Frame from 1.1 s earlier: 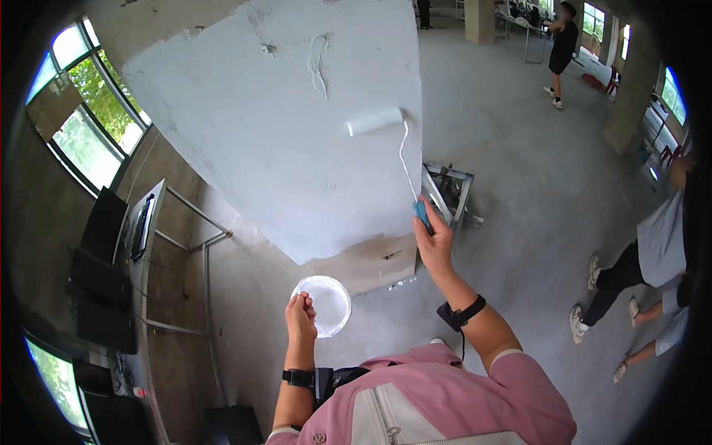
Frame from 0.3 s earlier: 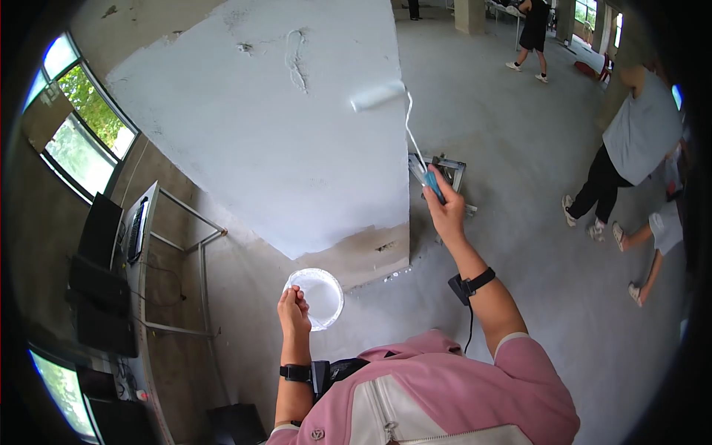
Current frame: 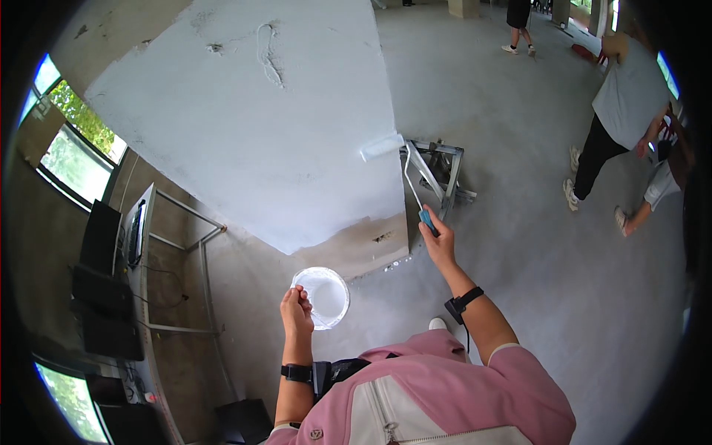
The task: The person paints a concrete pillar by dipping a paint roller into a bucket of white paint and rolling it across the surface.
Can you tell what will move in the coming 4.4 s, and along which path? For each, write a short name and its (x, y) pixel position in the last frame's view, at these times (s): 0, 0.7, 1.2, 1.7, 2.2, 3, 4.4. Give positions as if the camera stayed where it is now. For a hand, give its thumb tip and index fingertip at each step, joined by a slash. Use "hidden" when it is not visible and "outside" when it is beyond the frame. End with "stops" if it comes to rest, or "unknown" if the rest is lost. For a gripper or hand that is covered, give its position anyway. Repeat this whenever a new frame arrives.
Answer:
small paint roller with blue handle: (406, 174) (400, 174) (368, 114) (384, 180) (397, 215) (380, 155) (394, 185)
white paint bucket: (317, 297) (319, 298) (321, 295) (323, 301) (327, 309) (321, 299) (320, 297)
right hand: (422, 224)/(426, 208) (420, 226)/(424, 208) (391, 179)/(395, 156) (399, 229)/(403, 212) (409, 250)/(414, 237) (398, 212)/(403, 193) (411, 230)/(415, 214)

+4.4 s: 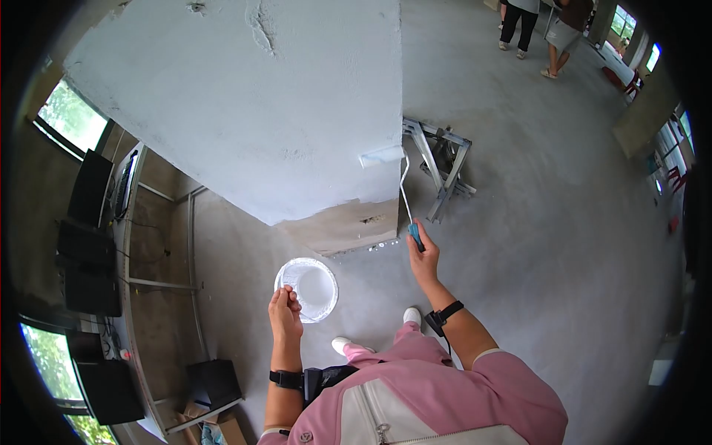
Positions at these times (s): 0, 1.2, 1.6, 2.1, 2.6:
small paint roller with blue handle: (402, 186) (397, 213) (401, 200) (381, 212) (370, 215)
right hand: (409, 236)/(416, 220) (404, 242)/(410, 236) (410, 243)/(414, 231) (397, 253)/(399, 241) (378, 237)/(376, 234)

